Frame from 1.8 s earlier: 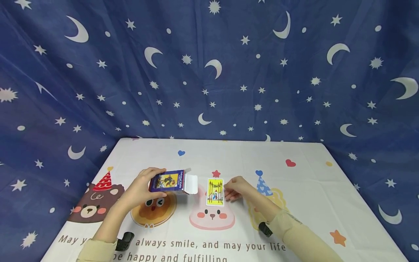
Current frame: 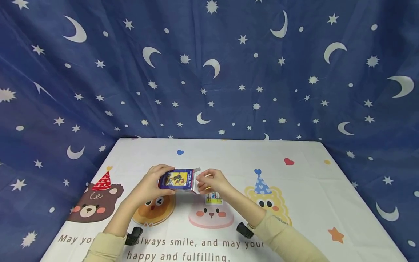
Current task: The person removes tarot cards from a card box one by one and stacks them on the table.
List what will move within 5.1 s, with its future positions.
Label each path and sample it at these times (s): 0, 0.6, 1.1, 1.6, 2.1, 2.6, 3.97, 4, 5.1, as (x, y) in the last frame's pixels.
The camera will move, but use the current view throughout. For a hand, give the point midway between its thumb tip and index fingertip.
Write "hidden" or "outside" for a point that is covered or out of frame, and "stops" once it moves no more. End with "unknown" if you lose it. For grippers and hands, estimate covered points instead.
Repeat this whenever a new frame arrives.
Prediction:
purple tarot card box: (177, 179) (178, 180) (173, 179) (170, 178) (167, 176) (166, 177) stops
tarot card with red horse rider: hidden hidden (194, 181) (193, 179) (198, 176) (203, 172) (217, 175) stops
left hand: (175, 180) (175, 181) (170, 180) (167, 178) (164, 178) (163, 179) stops
right hand: (198, 179) (195, 185) (200, 182) (197, 187) (205, 180) (213, 174) (224, 170) (224, 170) (224, 175)

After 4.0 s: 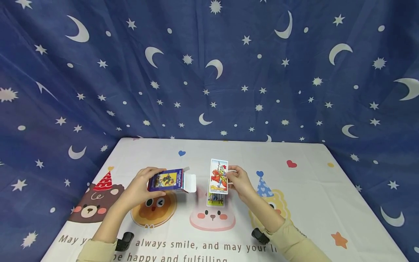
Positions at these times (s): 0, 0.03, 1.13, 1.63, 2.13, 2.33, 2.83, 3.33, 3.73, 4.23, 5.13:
tarot card with red horse rider: (219, 177) (219, 177) (220, 176) (220, 185) (218, 190) (218, 191) (219, 192) (218, 193) stops
right hand: (226, 172) (226, 172) (226, 177) (227, 183) (224, 190) (224, 191) (225, 194) (226, 195) (225, 194) (226, 195) (226, 188)

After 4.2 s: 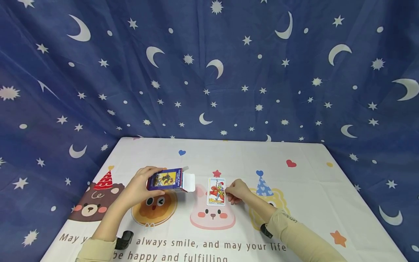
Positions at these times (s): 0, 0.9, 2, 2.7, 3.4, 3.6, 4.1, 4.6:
purple tarot card box: (166, 179) (166, 179) (167, 179) (172, 181) (175, 183) (176, 184) (180, 185) (182, 183)
left hand: (163, 181) (164, 181) (165, 181) (169, 182) (172, 184) (173, 185) (176, 185) (179, 183)
right hand: (226, 194) (226, 187) (227, 182) (218, 184) (205, 185) (202, 185) (197, 186) (198, 185)

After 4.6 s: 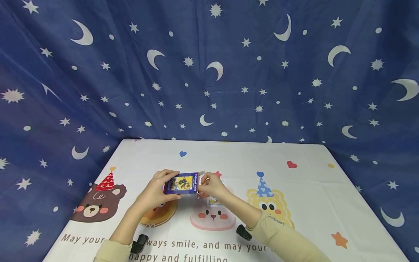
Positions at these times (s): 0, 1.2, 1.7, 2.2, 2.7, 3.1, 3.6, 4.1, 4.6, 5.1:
purple tarot card box: (182, 183) hidden (175, 180) (172, 180) (169, 179) stops
tarot card with red-cloaked figure and blue sky: hidden (202, 181) (205, 177) (209, 178) (213, 180) (217, 181) (220, 182) (224, 185) (221, 186) (225, 187)
right hand: (198, 186) (202, 186) (209, 181) (216, 180) (221, 179) (224, 177) (225, 175) (227, 179) (226, 182) (230, 182)

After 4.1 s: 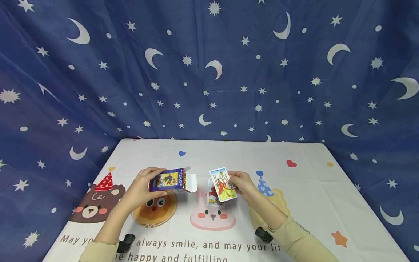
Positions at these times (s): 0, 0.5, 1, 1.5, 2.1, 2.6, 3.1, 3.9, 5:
tarot card with red-cloaked figure and blue sky: (223, 185) (220, 186) (225, 187) (223, 187) (221, 189) (222, 191) (221, 191) stops
right hand: (227, 178) (225, 181) (229, 182) (229, 184) (228, 187) (227, 188) (227, 189) (227, 189) (228, 196)

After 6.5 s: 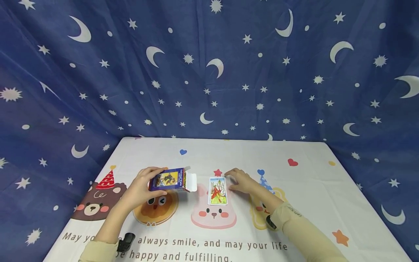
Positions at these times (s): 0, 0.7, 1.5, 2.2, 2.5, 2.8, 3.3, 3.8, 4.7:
right hand: (225, 181) (224, 179) (221, 184) (216, 183) (215, 188) (215, 187) (215, 188) (215, 194) (219, 169)

